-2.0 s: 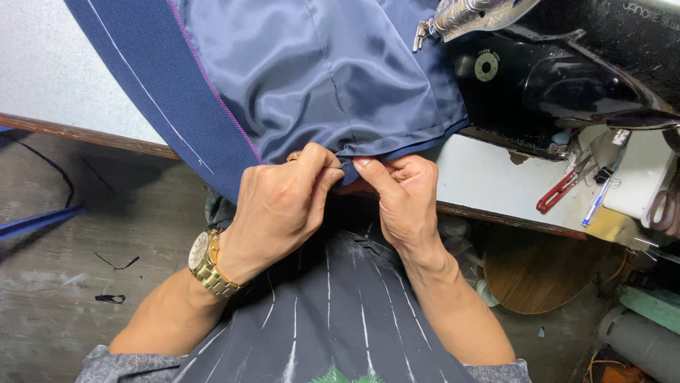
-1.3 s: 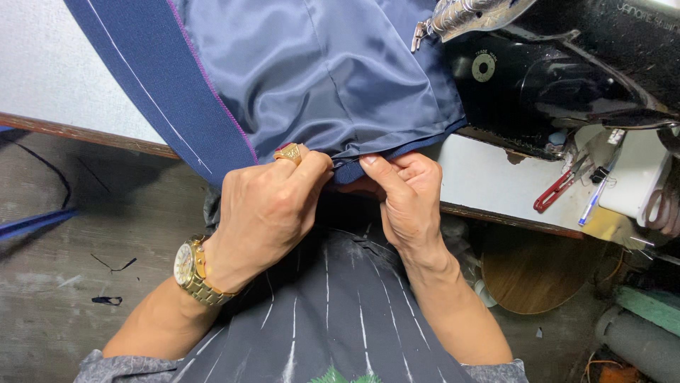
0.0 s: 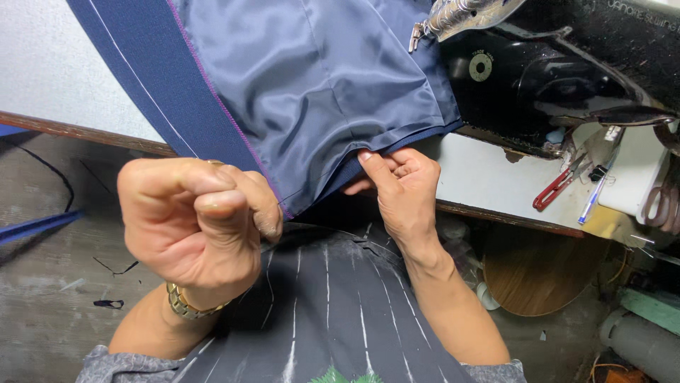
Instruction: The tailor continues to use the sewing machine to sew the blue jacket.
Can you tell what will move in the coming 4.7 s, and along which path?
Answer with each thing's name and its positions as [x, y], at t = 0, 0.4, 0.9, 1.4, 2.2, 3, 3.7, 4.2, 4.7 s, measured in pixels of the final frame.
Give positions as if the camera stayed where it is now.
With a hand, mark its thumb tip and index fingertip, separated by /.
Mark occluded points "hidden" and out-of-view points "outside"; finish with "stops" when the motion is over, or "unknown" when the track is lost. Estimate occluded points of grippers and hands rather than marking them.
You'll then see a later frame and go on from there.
red thread snips: [557, 185] [557, 185] [580, 185] [479, 217] [364, 186] [403, 194] [592, 162] stops
hand sewing needle with thread: [218, 176] [256, 192] [305, 231] [199, 105] [197, 33] [193, 36] [489, 191] [575, 252] [637, 257]
left hand: [224, 198]/[219, 188] [254, 215]/[245, 211] [306, 252]/[292, 251] [214, 116]/[219, 130] [207, 42]/[211, 56] [203, 45]/[208, 61] [478, 193]/[476, 193] [546, 249]/[553, 250] [526, 245]/[529, 234]
right hand: [362, 158]/[371, 179] [458, 180]/[464, 172] [576, 203]/[577, 194] [477, 229]/[472, 201] [362, 203]/[380, 195] [399, 215]/[407, 200] [549, 217]/[586, 200] [584, 278]/[579, 262] [619, 274]/[609, 276]

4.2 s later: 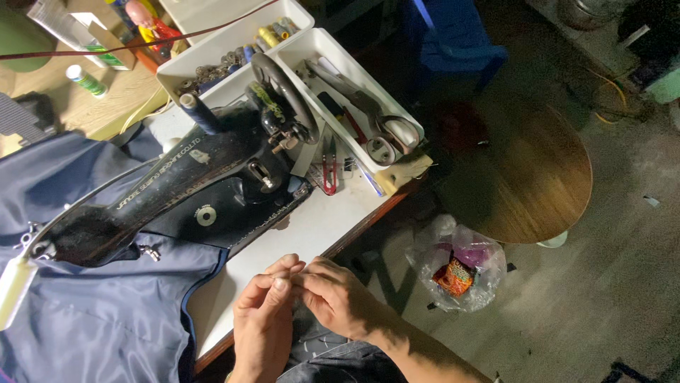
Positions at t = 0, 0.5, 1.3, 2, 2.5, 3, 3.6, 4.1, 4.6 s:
navy jacket panel with satin lining: [90, 293] [90, 293] [90, 293] [69, 340] [47, 316] outside outside outside outside
hand sewing needle with thread: [291, 277] [422, 179] hidden hidden hidden hidden hidden hidden hidden
left hand: [284, 290]/[284, 287] [280, 296]/[284, 283] outside outside outside outside outside unknown
right hand: [296, 293]/[287, 285] [428, 200]/[428, 206] unknown

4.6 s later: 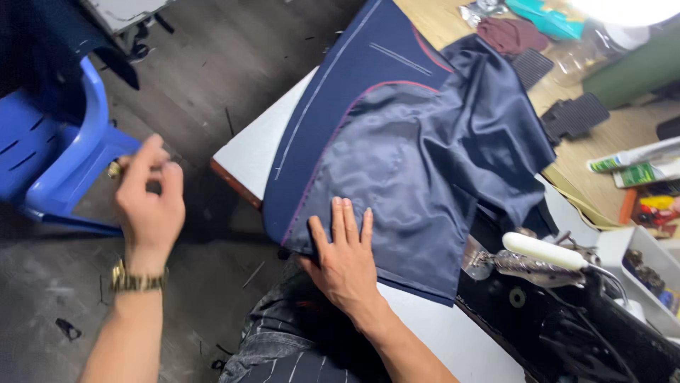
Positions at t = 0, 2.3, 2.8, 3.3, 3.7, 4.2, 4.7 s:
navy jacket panel with satin lining: [409, 154] hidden hidden [314, 152] [138, 104] [124, 158] [124, 158]
navy jacket panel with satin lining and label: [58, 43] [214, 278] [285, 320] [285, 320] [285, 320] [285, 320] [322, 337]
left hand: [171, 175]/[155, 152] outside [102, 327]/outside [28, 347]/[38, 333] outside [102, 196]/[104, 186] [268, 334]/[265, 312]

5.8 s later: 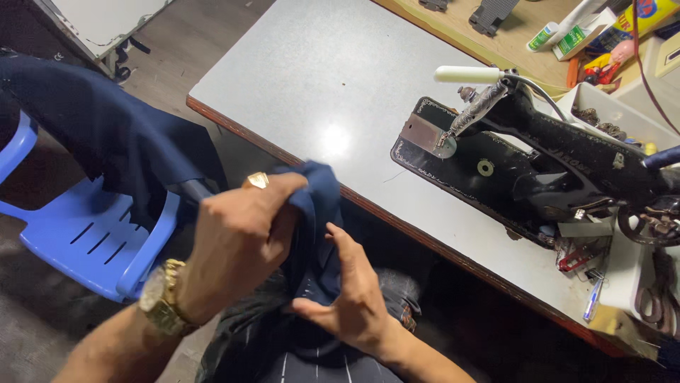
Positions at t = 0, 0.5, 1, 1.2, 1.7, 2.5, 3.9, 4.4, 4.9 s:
navy jacket panel with satin lining and label: [313, 239] [244, 77] [301, 114] [289, 115] [299, 107] [308, 97] [325, 86] [322, 75] [312, 85]
right hand: [290, 309]/[332, 233] [590, 25]/[621, 35] outside [264, 111]/[262, 82] [333, 120]/[339, 105] [419, 146]/[421, 137] [417, 177]/[435, 175] [417, 176]/[433, 161] [408, 57]/[405, 46]

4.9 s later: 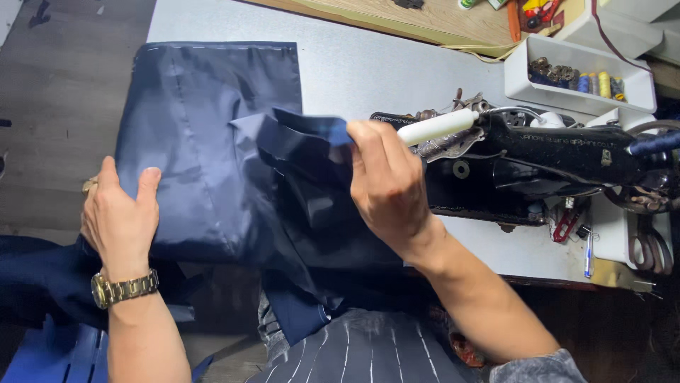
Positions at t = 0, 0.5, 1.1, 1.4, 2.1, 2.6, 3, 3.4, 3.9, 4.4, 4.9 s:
navy jacket panel with satin lining and label: [244, 186] [229, 185] [231, 190] [215, 186] [231, 211] [240, 201] [238, 206] [236, 204] [244, 210] [242, 220] [248, 210]
left hand: [156, 176]/[108, 164] [236, 218]/[218, 207] [277, 267]/[281, 259] [332, 201]/[349, 153] [250, 159]/[159, 98] [249, 85]/[262, 93] [225, 69]/[229, 106] [239, 75]/[257, 93] [266, 106]/[270, 122] [285, 142]/[291, 129] [295, 118]/[325, 113]
right hand: [360, 145]/[352, 134] outside/[298, 22] [305, 3]/[329, 27] [296, 14]/[272, 32] [270, 66]/[262, 49] [299, 87]/[296, 69] [299, 212]/[299, 203] [280, 209]/[284, 180] [308, 153]/[313, 139] [311, 140]/[296, 154] [314, 187]/[312, 169]

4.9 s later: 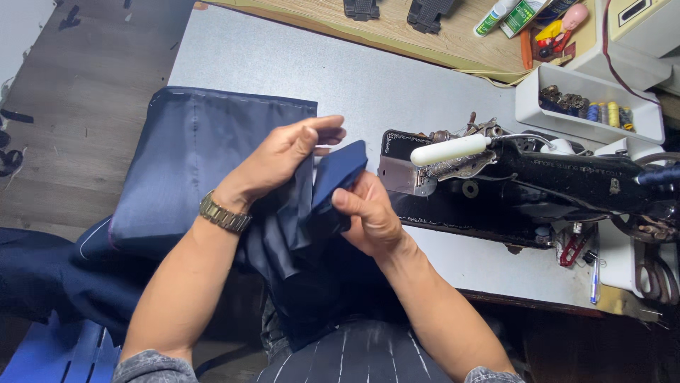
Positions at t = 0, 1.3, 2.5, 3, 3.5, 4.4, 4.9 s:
navy jacket panel with satin lining and label: [266, 218] [285, 194] [295, 231] [310, 218] [312, 213] [306, 212] [321, 214]
left hand: [316, 133]/[344, 129] [382, 176]/[385, 183] [384, 182]/[380, 188] [381, 182]/[379, 188] [384, 179]/[383, 183] [399, 170]/[397, 176] [416, 168]/[424, 151]
right hand: [329, 200]/[328, 182] [452, 220]/[462, 218] [416, 223]/[428, 213] [404, 219]/[420, 217] [399, 223]/[401, 202] [401, 220]/[416, 211] [400, 204]/[413, 197]

